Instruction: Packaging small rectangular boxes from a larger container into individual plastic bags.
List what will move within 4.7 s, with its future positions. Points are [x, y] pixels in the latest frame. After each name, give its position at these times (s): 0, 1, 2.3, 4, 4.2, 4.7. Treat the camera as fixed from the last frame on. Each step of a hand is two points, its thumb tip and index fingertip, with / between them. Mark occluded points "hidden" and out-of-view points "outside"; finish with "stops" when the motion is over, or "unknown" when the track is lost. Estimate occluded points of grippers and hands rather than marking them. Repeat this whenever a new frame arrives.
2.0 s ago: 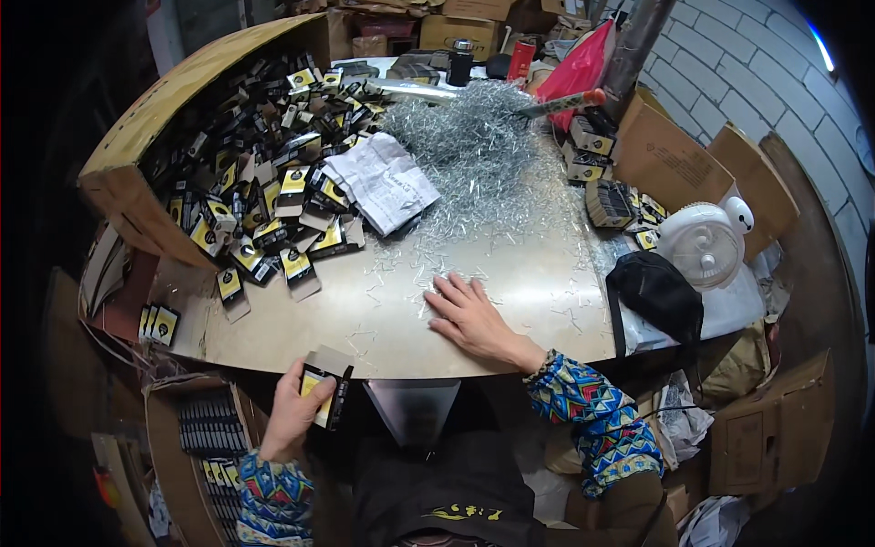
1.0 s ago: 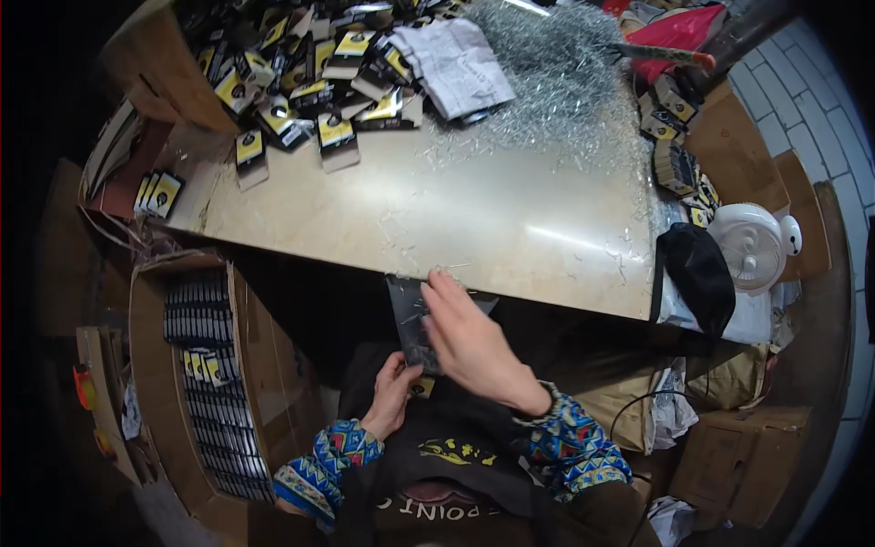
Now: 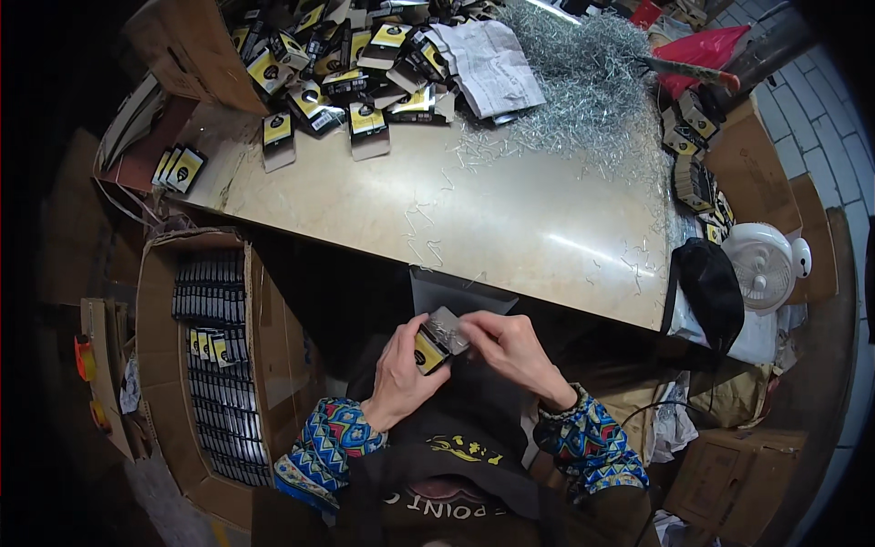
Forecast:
small black and yellow box: [436, 345] [436, 335] [459, 240] [200, 153] stops
small black and yellow box: [278, 138] [278, 138] [278, 138] [385, 354] [424, 378] [438, 371]
left hand: [445, 367]/[421, 314] [453, 343]/[427, 301] [457, 240]/[446, 208] [376, 334]/[381, 327] [423, 360]/[422, 353] [449, 385]/[426, 353]
right hand: [462, 334]/[461, 320] [444, 340]/[443, 308] [500, 244]/[497, 223] [451, 216]/[449, 180] [430, 241]/[445, 204] [478, 329]/[459, 312]

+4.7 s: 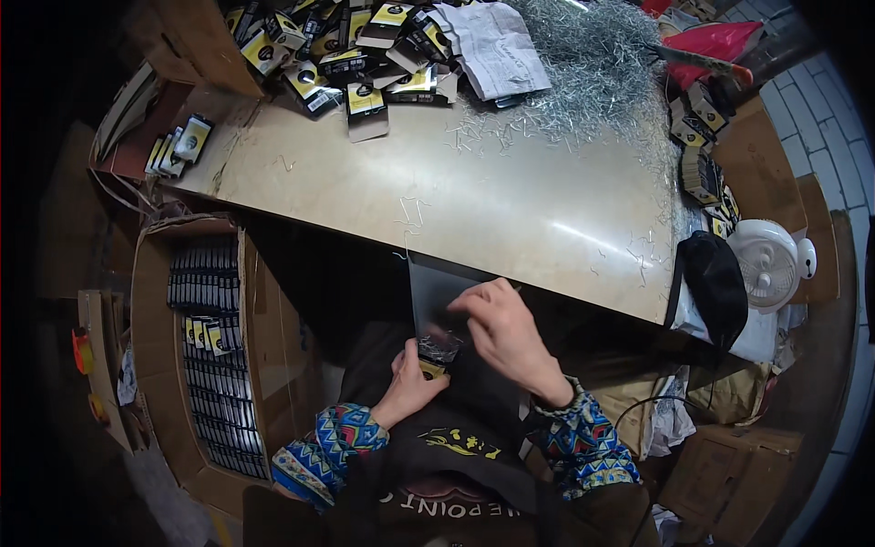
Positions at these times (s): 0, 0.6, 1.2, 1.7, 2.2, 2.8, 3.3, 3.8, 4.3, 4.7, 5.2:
small black and yellow box: [435, 361] [430, 355] [421, 318] [422, 312] [424, 312] [429, 309] [434, 303] [434, 303] [440, 303] [457, 290] [451, 296]
left hand: [447, 374]/[423, 342] [443, 370]/[423, 318] [451, 338]/[415, 289] [443, 323]/[407, 270] [444, 324]/[410, 267] [445, 314]/[416, 264] [451, 314]/[421, 263] [456, 317]/[429, 268] [453, 314]/[429, 264] [465, 315]/[439, 249] [464, 311]/[437, 268]
right hand: [477, 319]/[457, 301] [456, 344]/[451, 329] [455, 330]/[450, 308] [460, 314]/[466, 292] [451, 307]/[448, 295] [441, 312]/[448, 276] [448, 313]/[448, 284] [448, 316]/[449, 285] [454, 303]/[452, 284] [493, 277]/[485, 260] [468, 302]/[471, 266]

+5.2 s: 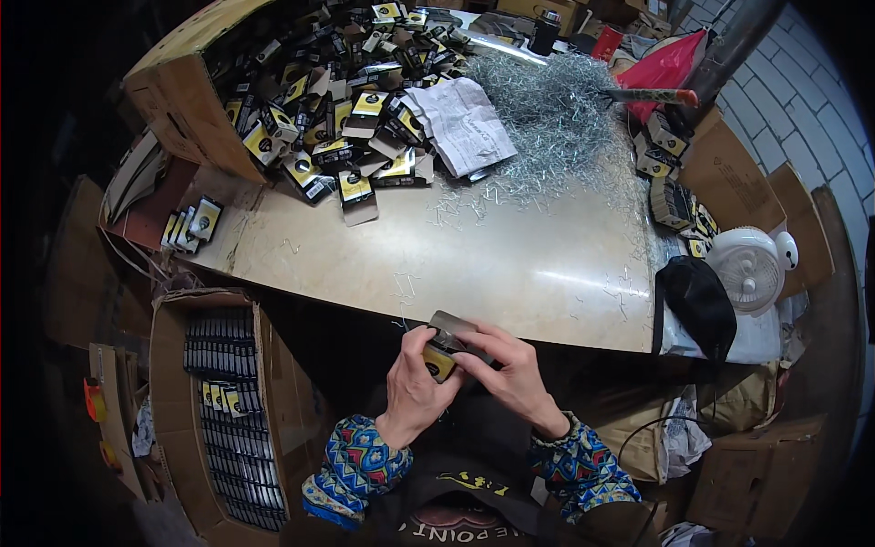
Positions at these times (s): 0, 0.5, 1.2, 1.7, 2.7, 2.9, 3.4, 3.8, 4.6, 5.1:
small black and yellow box: [442, 353] [442, 359] [510, 281] [392, 274] [208, 236] stops
small black and yellow box: [357, 196] [357, 196] [357, 196] [357, 196] [363, 208] [362, 207] [459, 151] [459, 173] [439, 197] [426, 214]
crumpled white paper sheet: [462, 126] [462, 126] [462, 126] [462, 126] [462, 126] [462, 126] [434, 89] [444, 95] stops
left hand: [460, 366]/[430, 330] [452, 367]/[433, 333] [461, 355]/[435, 307] [380, 287]/[370, 265] [343, 225]/[358, 191] [364, 228]/[365, 190] [471, 165]/[446, 142] [464, 187]/[437, 168] unknown
right hand: [460, 357]/[459, 326] [455, 358]/[453, 341] [528, 302]/[525, 280] [459, 263]/[453, 243] [541, 211]/[552, 189] [514, 195]/[534, 172] [585, 162]/[586, 154] [529, 179]/[534, 149] [569, 124]/[568, 118] [608, 106]/[603, 103]

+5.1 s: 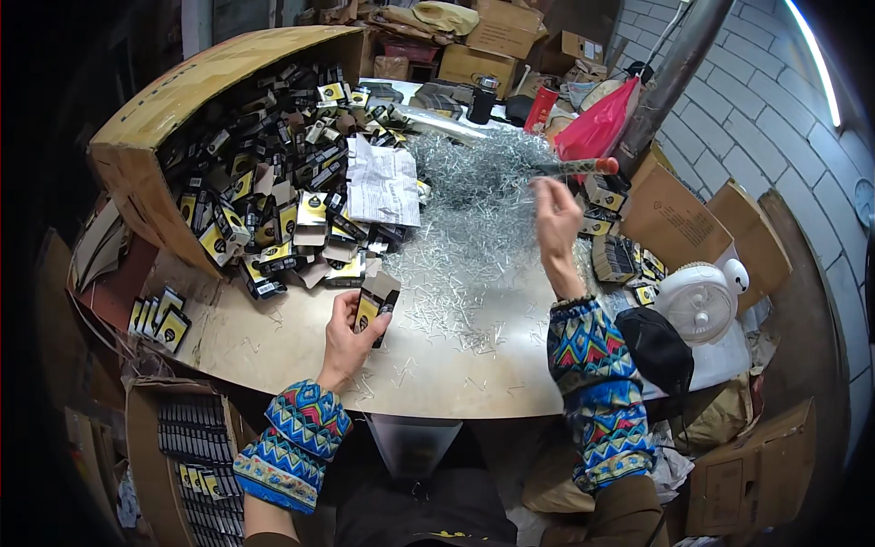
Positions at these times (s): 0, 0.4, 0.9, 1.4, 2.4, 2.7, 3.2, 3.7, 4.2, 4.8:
small black and yellow box: [375, 308] [378, 302] [375, 303] [381, 301] [350, 377] [352, 475] [414, 494] [412, 489] [405, 491] [392, 472]
left hand: [388, 313]/[367, 293] [389, 310]/[368, 292] [386, 312]/[365, 292] [387, 311]/[366, 292] [327, 350]/[351, 359] [336, 458]/[343, 449] [407, 480]/[404, 473] [420, 488]/[405, 469] [425, 501]/[398, 469] [418, 480]/[381, 447]
right hand: [544, 178]/[539, 175] [523, 226]/[526, 215] [565, 220]/[569, 212] [545, 249]/[553, 244] [453, 360]/[445, 341] [439, 350]/[435, 322] [401, 419]/[407, 386] [426, 460]/[412, 447] [408, 495]/[409, 485] [421, 465]/[418, 454]

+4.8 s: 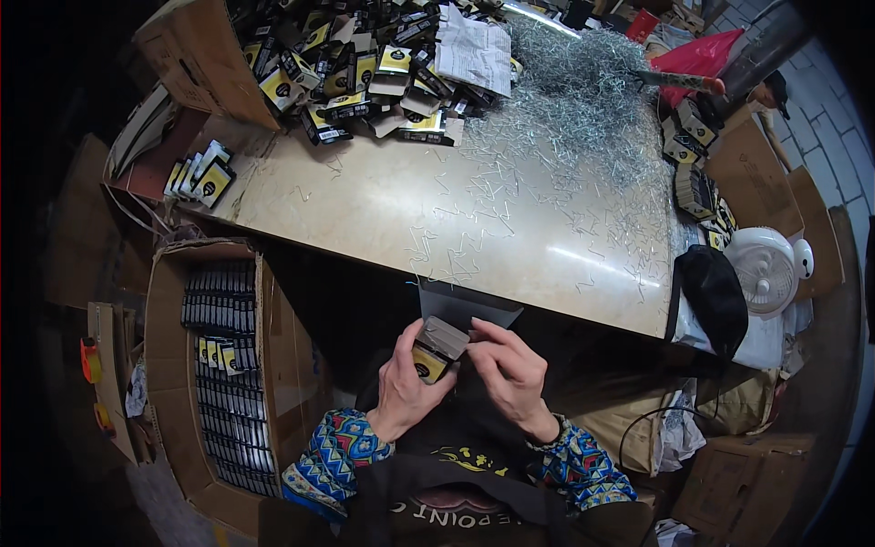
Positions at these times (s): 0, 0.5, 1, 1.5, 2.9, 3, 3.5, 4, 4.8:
small black and yellow box: [435, 353] [436, 347] [445, 344] [443, 348] [233, 151] stops
small black and yellow box: [324, 124] [324, 124] [324, 124] [324, 124] [333, 269] [338, 309] [431, 385] [441, 390] [427, 393]
left hand: [453, 373]/[424, 327] [456, 355]/[427, 314] [454, 360]/[438, 315] [460, 358]/[437, 322] [317, 234]/[333, 229] [323, 282]/[341, 274] [430, 371]/[431, 364] [439, 374]/[436, 366] [434, 407]/[422, 372]
right hand: [465, 354]/[464, 340] [453, 358]/[448, 339] [460, 343]/[457, 327] [453, 352]/[453, 333] [495, 211]/[488, 184] [523, 204]/[529, 178] [484, 239]/[481, 208] [459, 289]/[481, 252] [446, 398]/[432, 377]

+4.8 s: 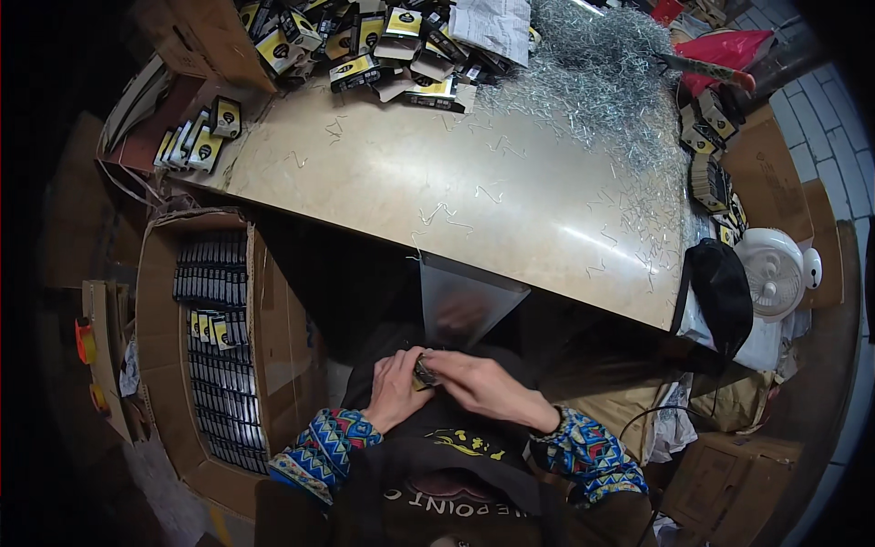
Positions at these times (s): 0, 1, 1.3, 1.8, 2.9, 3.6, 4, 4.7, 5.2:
small black and yellow box: [425, 373] [458, 312] [453, 299] [444, 289] [458, 298] [467, 292] [460, 301] [465, 296] [379, 151]
left hand: [431, 386]/[420, 350] [467, 321]/[448, 277] [469, 320]/[440, 267] [471, 307]/[428, 257] [472, 316]/[440, 256] [478, 316]/[443, 246] [485, 312]/[453, 269] [483, 306]/[455, 263] [393, 156]/[376, 149]
right hand: [445, 380]/[430, 357] [470, 302]/[474, 282] [458, 320]/[461, 284] [492, 300]/[496, 279] [480, 308]/[485, 282] [505, 282]/[505, 265] [479, 300]/[478, 279] [481, 298]/[476, 282] [539, 231]/[539, 207]

